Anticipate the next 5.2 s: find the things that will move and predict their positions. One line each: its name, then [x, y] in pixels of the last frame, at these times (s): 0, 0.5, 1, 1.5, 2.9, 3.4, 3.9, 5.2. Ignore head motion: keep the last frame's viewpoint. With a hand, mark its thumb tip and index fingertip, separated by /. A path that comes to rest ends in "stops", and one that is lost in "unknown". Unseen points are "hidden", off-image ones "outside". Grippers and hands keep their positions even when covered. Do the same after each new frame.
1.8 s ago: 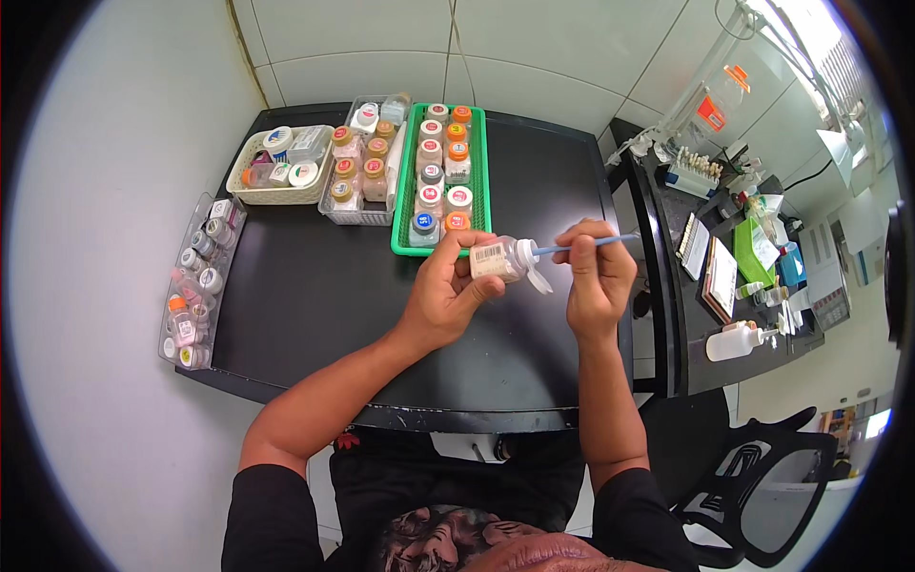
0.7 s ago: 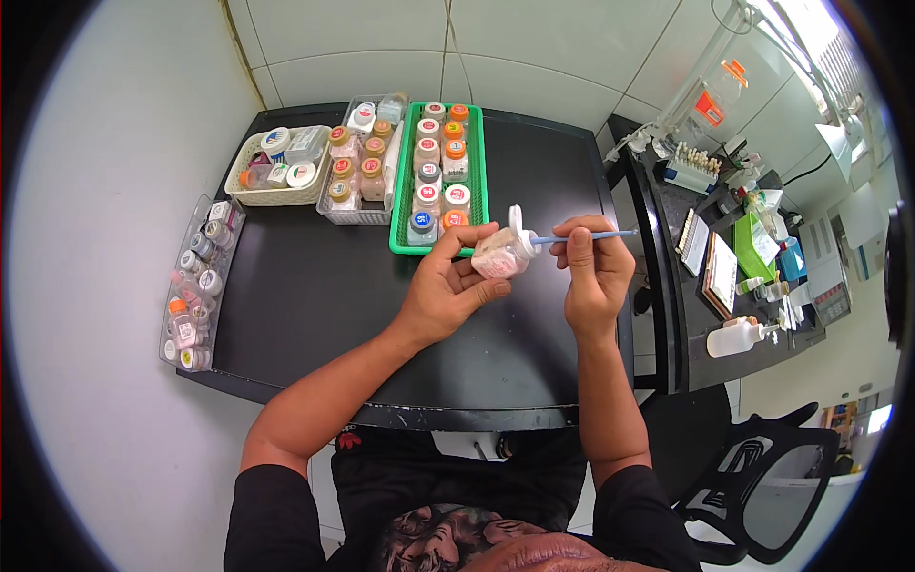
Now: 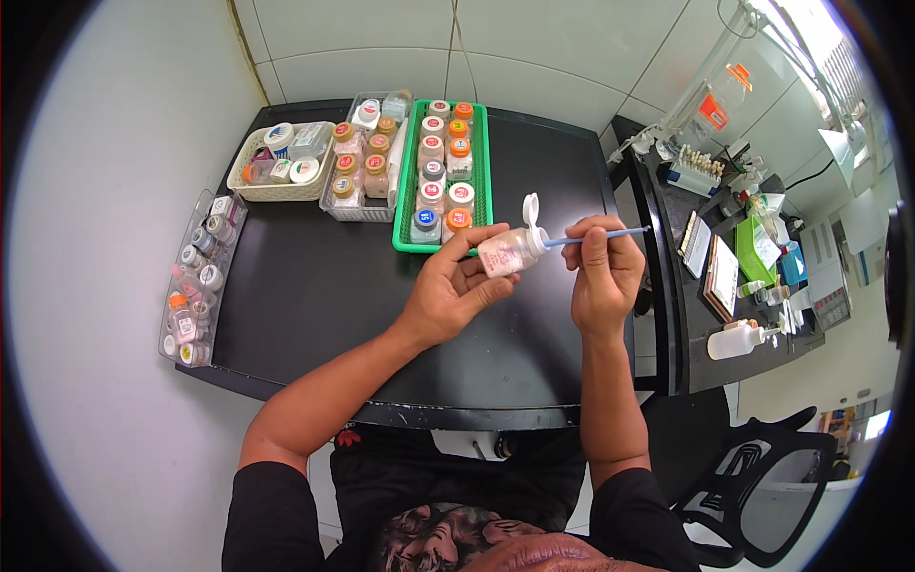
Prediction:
thin light blue spatula tool: [592, 236] [586, 237] [584, 235] [586, 233] [593, 232] [591, 234] [597, 239] [568, 279]
left hand: [506, 274]/[502, 222] [508, 275]/[497, 222] [511, 282]/[500, 226] [509, 279]/[500, 226] [507, 277]/[497, 226] [509, 283]/[504, 227] [505, 271]/[505, 226] [489, 261]/[498, 225]
right hand: [588, 225]/[565, 229] [588, 225]/[564, 233] [593, 222]/[569, 229] [590, 219]/[566, 227] [594, 222]/[572, 227] [592, 225]/[568, 230] [596, 227]/[574, 235] [540, 260]/[546, 262]

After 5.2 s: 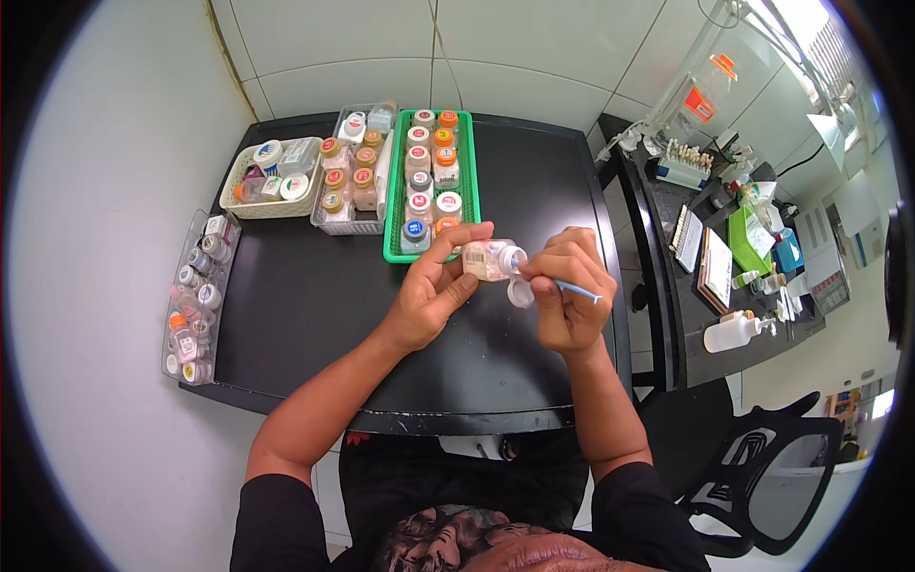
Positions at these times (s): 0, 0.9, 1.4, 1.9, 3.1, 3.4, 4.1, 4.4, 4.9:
small clear powder bottle with white flip cap: [492, 260] [487, 273] [476, 274] [480, 268] [474, 273] stops
thin light blue spatula tool: [555, 282] [548, 272] [541, 283] [540, 274] [530, 293] [522, 310] [532, 298] [527, 305] [514, 320]
left hand: [477, 267]/[485, 231] [492, 292]/[489, 243] [497, 293]/[477, 247] [492, 288]/[487, 230] [490, 288]/[480, 245] [489, 285]/[470, 249] [495, 291]/[490, 237] [495, 288]/[473, 240] [486, 296]/[480, 240]
right hand: [526, 265]/[532, 266] [517, 268]/[524, 266] [506, 278]/[515, 274] [511, 267]/[520, 267] [498, 287]/[510, 283] [486, 303]/[500, 290] [494, 297]/[509, 288] [493, 294]/[509, 283] [485, 316]/[497, 306]

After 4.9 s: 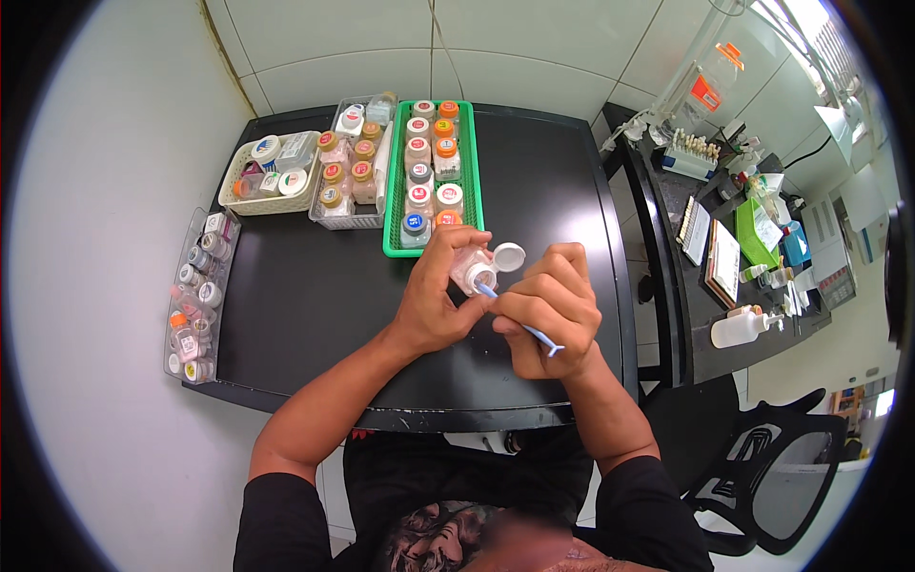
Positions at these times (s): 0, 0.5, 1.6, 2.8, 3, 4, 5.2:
thin light blue spatula tool: [518, 317] [519, 311] [529, 292] [520, 297] [526, 308] [513, 302] [515, 306]
left hand: [489, 291]/[483, 235] [493, 284]/[476, 236] [499, 284]/[478, 239] [494, 281]/[470, 239] [496, 281]/[459, 241] [482, 281]/[465, 241] [494, 279]/[466, 238]
right hand: [487, 313]/[500, 303] [488, 305]/[502, 293] [493, 290]/[507, 282] [486, 294]/[502, 282] stops

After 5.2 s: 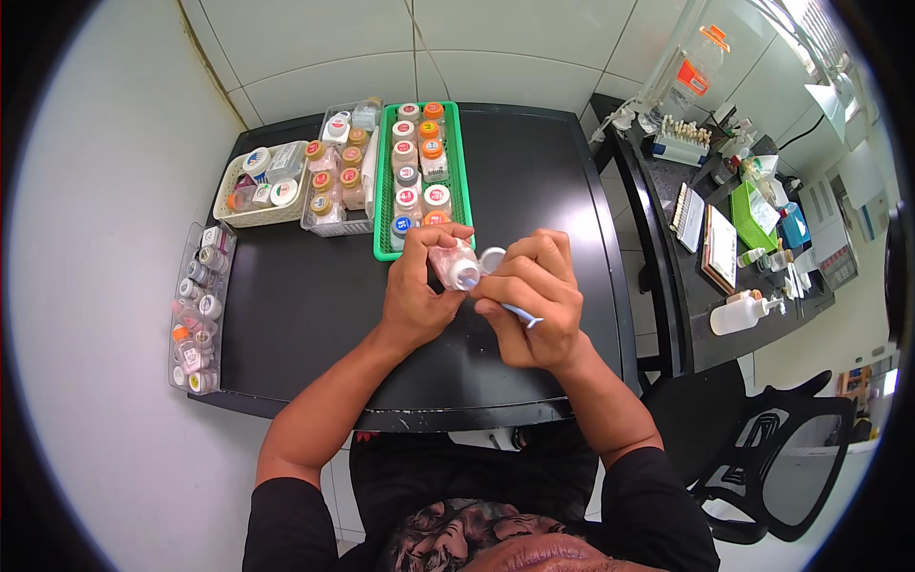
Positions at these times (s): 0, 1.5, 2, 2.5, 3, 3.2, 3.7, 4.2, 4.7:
thin light blue spatula tool: [503, 303] [518, 294] [512, 300] [524, 293] [514, 305] [512, 302] [512, 302] [501, 309] [503, 297]
left hand: [485, 278]/[455, 238] [481, 280]/[471, 237] [478, 276]/[459, 236] [481, 284]/[471, 227] [482, 280]/[460, 240] [478, 277]/[462, 228] [481, 278]/[464, 233] [481, 282]/[465, 240] [482, 278]/[468, 241]

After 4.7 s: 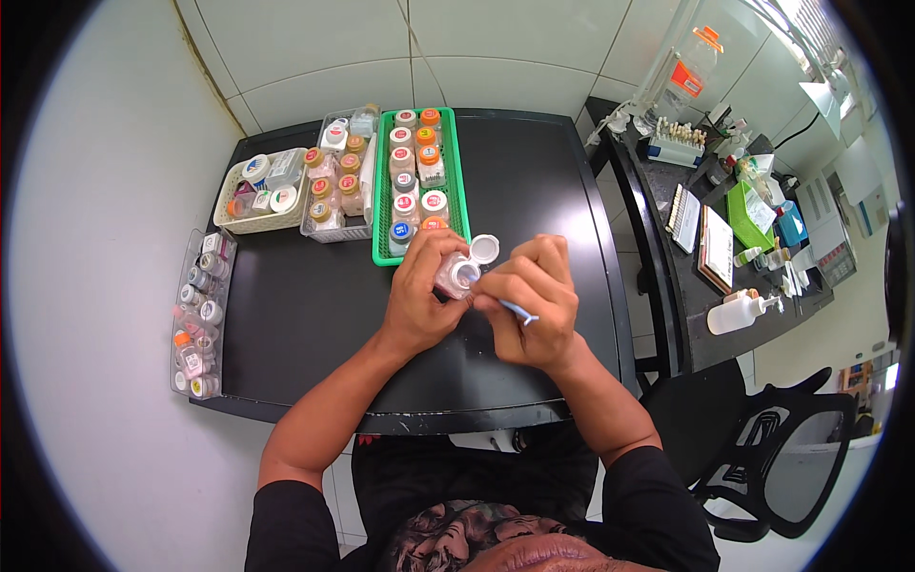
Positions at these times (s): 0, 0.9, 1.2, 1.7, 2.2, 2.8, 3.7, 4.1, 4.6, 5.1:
small clear powder bottle with white flip cap: [456, 275] [458, 275] [457, 264] [453, 269] [462, 269] [463, 259] [458, 259] [448, 252] [384, 253] [451, 294]
thin light blue spatula tool: [500, 300] [512, 304] [511, 288] [497, 304] [512, 303] [536, 249] [546, 246] [568, 222] [567, 231] [475, 301]
left hand: [480, 282]/[466, 245] [479, 286]/[459, 239] [465, 281]/[462, 227] [477, 283]/[455, 243] [481, 278]/[467, 230] [472, 275]/[465, 223] [461, 274]/[461, 221] [440, 292]/[453, 211] [397, 238]/[413, 224] [448, 281]/[463, 225]
right hand: [477, 293]/[490, 285] [478, 293]/[491, 285] [478, 286]/[490, 279] [472, 299]/[482, 288] [479, 291]/[492, 283] [521, 242]/[524, 244] [549, 232]/[524, 224] [612, 209]/[580, 194] [568, 216]/[546, 204] [463, 298]/[449, 260]

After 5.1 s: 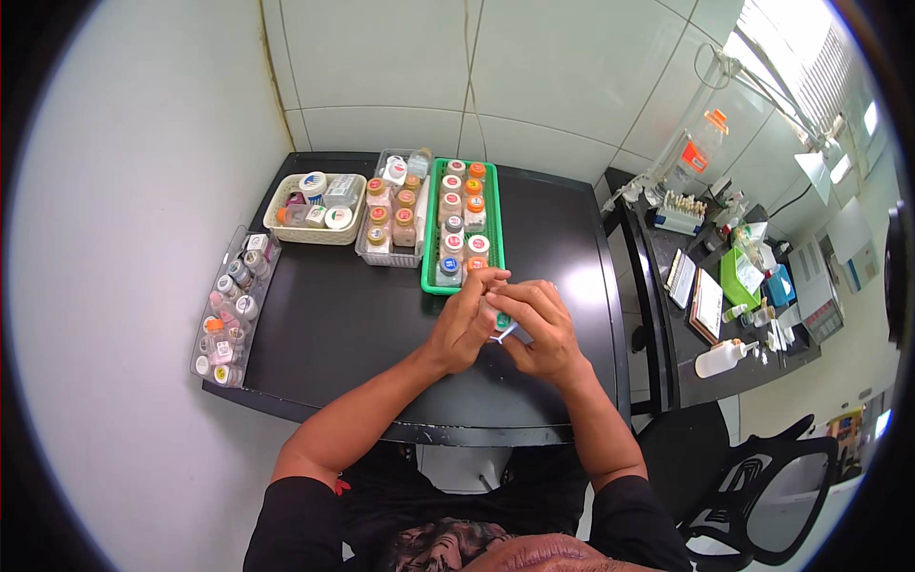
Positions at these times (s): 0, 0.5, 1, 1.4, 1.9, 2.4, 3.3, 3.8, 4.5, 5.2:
small clear powder bottle with white flip cap: [499, 319] [504, 206] [481, 230] stops
thin light blue spatula tool: [508, 330] [531, 200] [497, 212] [493, 192] [549, 215] [538, 303] [598, 319] [578, 332] [559, 303] [574, 294]
small clear powder bottle with orange flip cap: [476, 212] [476, 212] [476, 212] [474, 206] [506, 225] [512, 309] [506, 313] [505, 310] stops
left hand: [493, 310]/[502, 268] [518, 316]/[510, 314] [528, 322]/[512, 320] [526, 319]/[507, 320] [512, 290]/[482, 247] [528, 330]/[514, 275] [515, 326]/[502, 262] [520, 322]/[509, 285] [523, 324]/[512, 286] [529, 328]/[516, 285]
right hand: [495, 329]/[492, 294] [517, 211]/[521, 182] [484, 224]/[491, 203] [475, 203]/[490, 189] [532, 214]/[526, 191] [524, 288]/[521, 269] [578, 298]/[581, 286] [562, 336]/[566, 316] [550, 295]/[540, 299] [576, 286]/[553, 293]

